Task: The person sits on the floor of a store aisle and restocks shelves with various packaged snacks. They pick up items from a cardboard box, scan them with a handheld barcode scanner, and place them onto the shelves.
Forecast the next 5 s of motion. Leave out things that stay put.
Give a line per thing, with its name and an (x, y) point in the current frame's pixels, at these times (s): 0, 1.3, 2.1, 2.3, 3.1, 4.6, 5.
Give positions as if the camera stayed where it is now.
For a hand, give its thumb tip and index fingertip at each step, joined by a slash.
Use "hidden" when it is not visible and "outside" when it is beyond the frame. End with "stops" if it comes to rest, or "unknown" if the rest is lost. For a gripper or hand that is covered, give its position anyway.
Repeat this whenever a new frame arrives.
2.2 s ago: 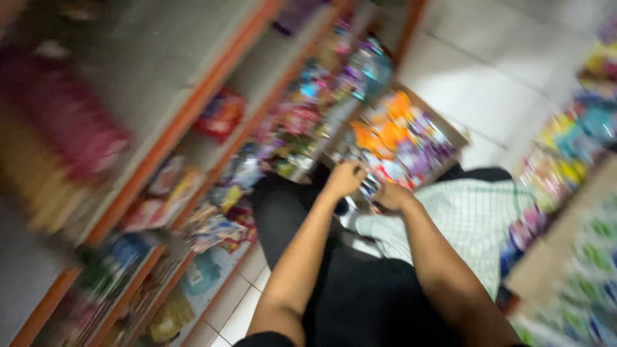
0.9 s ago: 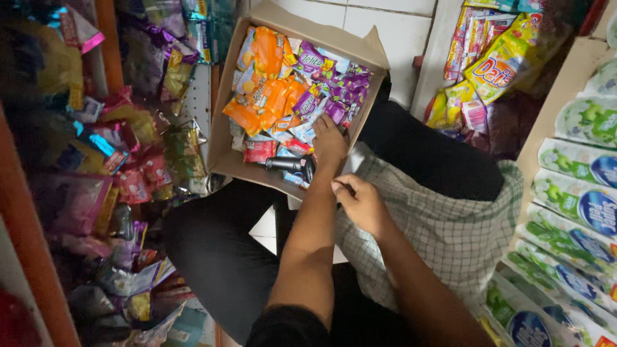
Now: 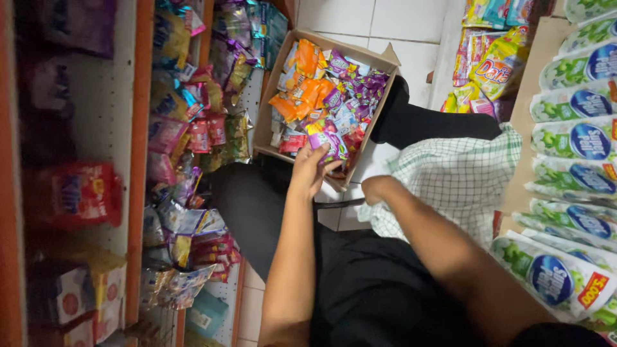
purple Jelita packet: (327, 141) (347, 168) (348, 159) (350, 159) (352, 164) (360, 168) (352, 169)
white and green checkered cloth: (448, 183) (437, 191) (445, 192) (447, 192) (448, 194) (444, 188) (447, 187)
left hand: (325, 148)/(327, 137) (354, 177)/(352, 169) (345, 163)/(341, 152) (339, 157)/(339, 147) (353, 166)/(347, 150) (360, 178)/(359, 156) (356, 170)/(349, 156)
right hand: (368, 201)/(376, 198) (357, 154)/(359, 152) (366, 138)/(371, 148) (380, 126)/(379, 139) (363, 144)/(366, 154) (370, 131)/(371, 141) (353, 143)/(357, 149)

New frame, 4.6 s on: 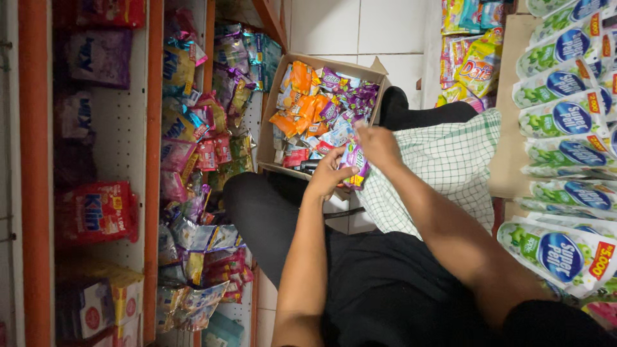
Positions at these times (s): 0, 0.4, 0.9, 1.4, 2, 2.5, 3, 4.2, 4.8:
purple Jelita packet: (355, 163) (348, 165) (346, 162) (361, 163) (353, 157) hidden hidden (323, 165) hidden
white and green checkered cloth: (436, 169) (438, 167) (435, 169) (440, 168) (435, 164) (424, 167) (423, 165) (423, 165) (402, 172)
left hand: (356, 172)/(353, 152) (352, 165)/(344, 153) (349, 164)/(345, 149) (349, 161)/(348, 150) (343, 153)/(343, 145) (322, 152)/(324, 143) (317, 152)/(319, 148) (309, 151)/(310, 150) (301, 145)/(314, 135)
right hand: (359, 127)/(362, 137) (346, 140)/(350, 146) (346, 139)/(351, 144) (376, 109)/(374, 129) (367, 118)/(365, 124) (325, 170)/(326, 142) (324, 187)/(322, 156) (324, 155)/(327, 151) (311, 197)/(307, 166)

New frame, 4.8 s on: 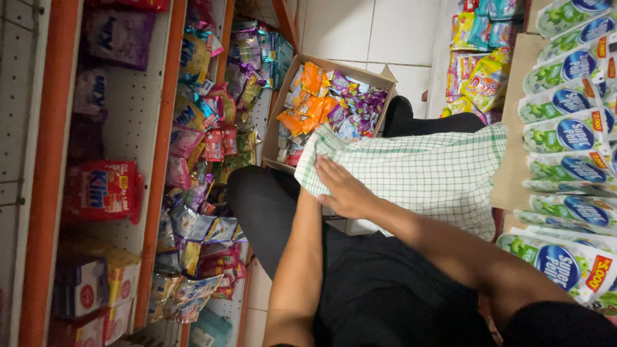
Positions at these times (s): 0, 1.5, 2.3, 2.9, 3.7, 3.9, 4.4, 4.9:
purple Jelita packet: hidden (309, 153) (305, 154) (312, 151) (303, 154) (304, 161) (292, 149) (284, 154)
white and green checkered cloth: (415, 178) (439, 175) (420, 171) stops
black handheld barcode scanner: hidden hidden hidden (320, 150) (343, 141) (331, 139) (316, 168) (333, 157)
left hand: (314, 144)/(328, 136) (302, 145)/(304, 141) (296, 145)/(301, 143) (306, 142)/(310, 141) (294, 140)/(297, 141) (294, 144)/(298, 144) (280, 145)/(293, 142) (262, 150)/(275, 142)
right hand: (320, 195)/(320, 164) (354, 178)/(355, 177) (315, 164)/(320, 162) (315, 161)/(318, 155) (352, 177)/(335, 152) (340, 173)/(336, 159) (333, 189)/(324, 169) (343, 176)/(344, 166)

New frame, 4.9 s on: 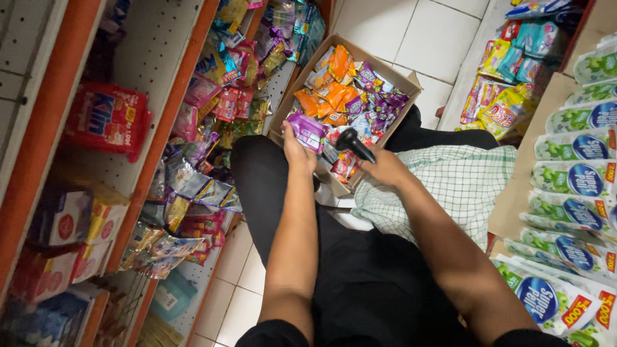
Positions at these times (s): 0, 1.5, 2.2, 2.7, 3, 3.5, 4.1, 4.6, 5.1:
purple Jelita packet: (306, 131) (253, 236) hidden hidden hidden hidden hidden hidden hidden
left hand: (285, 122)/(300, 117) (270, 245)/(229, 229) unknown
right hand: (360, 165)/(362, 156) (257, 240)/(240, 213) unknown

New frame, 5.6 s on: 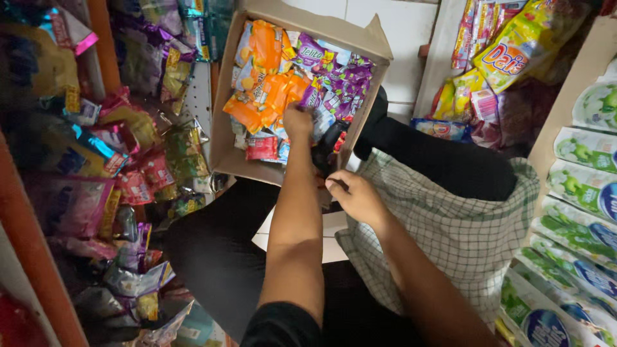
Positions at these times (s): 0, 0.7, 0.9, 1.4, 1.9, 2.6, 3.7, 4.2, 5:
purple Jelita packet: (310, 97) (276, 150) (262, 173) (316, 202) (329, 223) (332, 226) (325, 229) (322, 222) (335, 232)
white and green checkered cloth: (443, 231) (442, 194) (445, 188) (437, 236) (447, 230) (448, 243) (449, 249) (445, 247) (450, 258)
left hand: (310, 108)/(299, 103) (274, 147)/(273, 150) (257, 169)/(257, 169) (320, 180)/(321, 179) (339, 206)/(339, 186) (343, 213)/(340, 196) (340, 217)/(336, 194) (336, 212)/(335, 192) (340, 210)/(339, 192)
right hand: (329, 183)/(329, 181) (342, 224)/(346, 224) (354, 226)/(357, 214) (348, 198)/(346, 188) (359, 171)/(359, 166) (344, 184)/(348, 180) (345, 188)/(347, 182) (339, 192)/(340, 187) (344, 194)/(343, 184)

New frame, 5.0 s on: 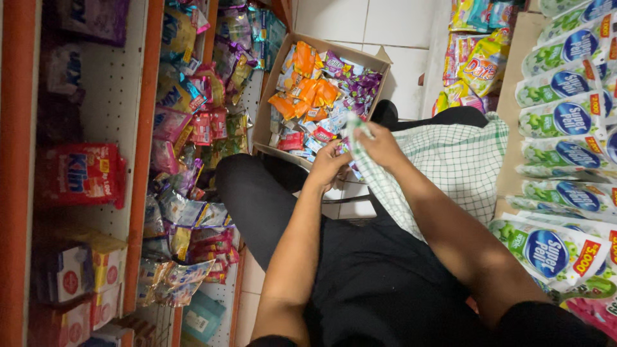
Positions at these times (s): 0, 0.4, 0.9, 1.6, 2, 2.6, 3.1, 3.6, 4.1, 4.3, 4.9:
purple Jelita packet: (349, 158) (353, 152) (352, 157) (347, 163) (356, 162) (344, 155) (319, 144) (294, 133) (303, 135) (307, 138) (294, 127)
black handheld barcode scanner: (341, 129) (341, 129) (341, 129) (341, 129) (341, 129) (341, 129) (341, 129) (341, 129) (327, 122) (324, 118) (318, 123)
left hand: (353, 153)/(352, 143) (361, 160)/(362, 150) (359, 162)/(359, 154) (359, 164)/(353, 155) (359, 165)/(355, 160) (348, 150)/(343, 141) (332, 138)/(345, 133) (287, 127)/(299, 127) (288, 128)/(299, 125) (288, 130)/(300, 126) (271, 124)/(291, 113)
right hand: (356, 131)/(355, 132) (362, 122)/(355, 128) (359, 131)/(355, 135) (351, 134)/(360, 142) (373, 118)/(371, 125) (347, 145)/(344, 143) (330, 153)/(337, 122) (351, 208)/(365, 203) (339, 130)/(339, 122) (336, 126)/(336, 122) (337, 142)/(342, 139)

